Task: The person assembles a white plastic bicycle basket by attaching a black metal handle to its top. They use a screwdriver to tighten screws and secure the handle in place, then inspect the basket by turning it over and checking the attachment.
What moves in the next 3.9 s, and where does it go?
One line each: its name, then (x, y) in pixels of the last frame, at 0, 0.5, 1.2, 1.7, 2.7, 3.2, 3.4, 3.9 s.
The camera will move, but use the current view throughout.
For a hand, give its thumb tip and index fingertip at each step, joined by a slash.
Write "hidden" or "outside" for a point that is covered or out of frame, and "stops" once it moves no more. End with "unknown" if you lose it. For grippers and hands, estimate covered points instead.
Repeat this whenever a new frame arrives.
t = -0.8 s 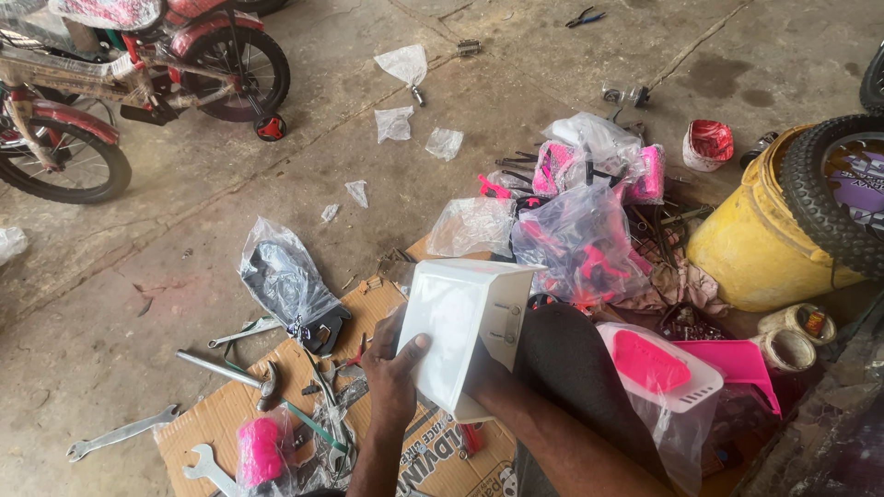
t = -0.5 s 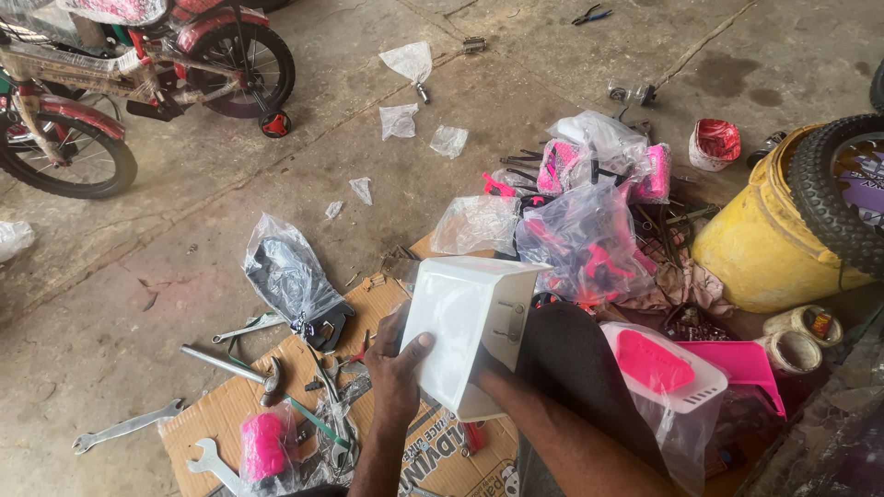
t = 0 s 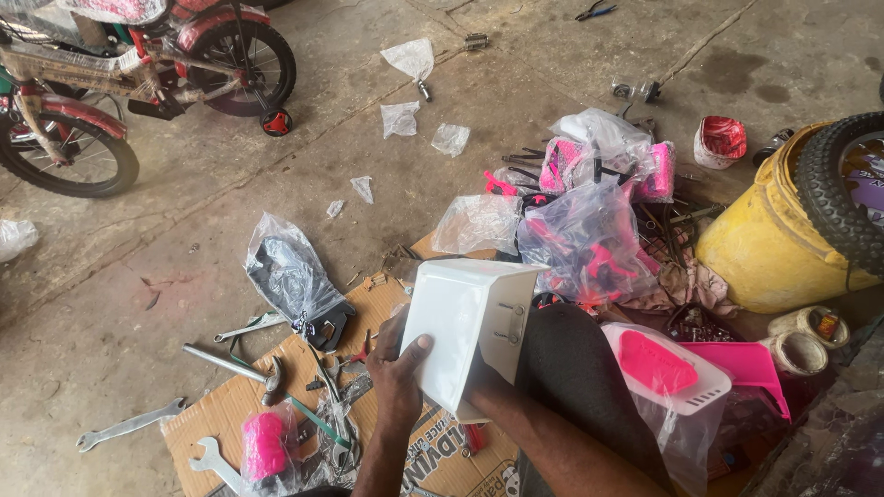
white plastic bicycle basket: (470, 333) (469, 333) (465, 332) (458, 294) (458, 327) (434, 327) (438, 320) (433, 319)
left hand: (427, 338)/(414, 312) (431, 341)/(415, 307) (427, 338)/(409, 305) (440, 345)/(363, 295) (446, 343)/(392, 311) (418, 371)/(373, 309) (444, 375)/(373, 314) (426, 358)/(361, 313)
right hand: (435, 315)/(402, 312) (440, 317)/(409, 313) (435, 317)/(401, 316) (448, 282)/(412, 292) (440, 314)/(398, 328) (430, 304)/(394, 312) (444, 304)/(406, 312) (438, 307)/(407, 315)

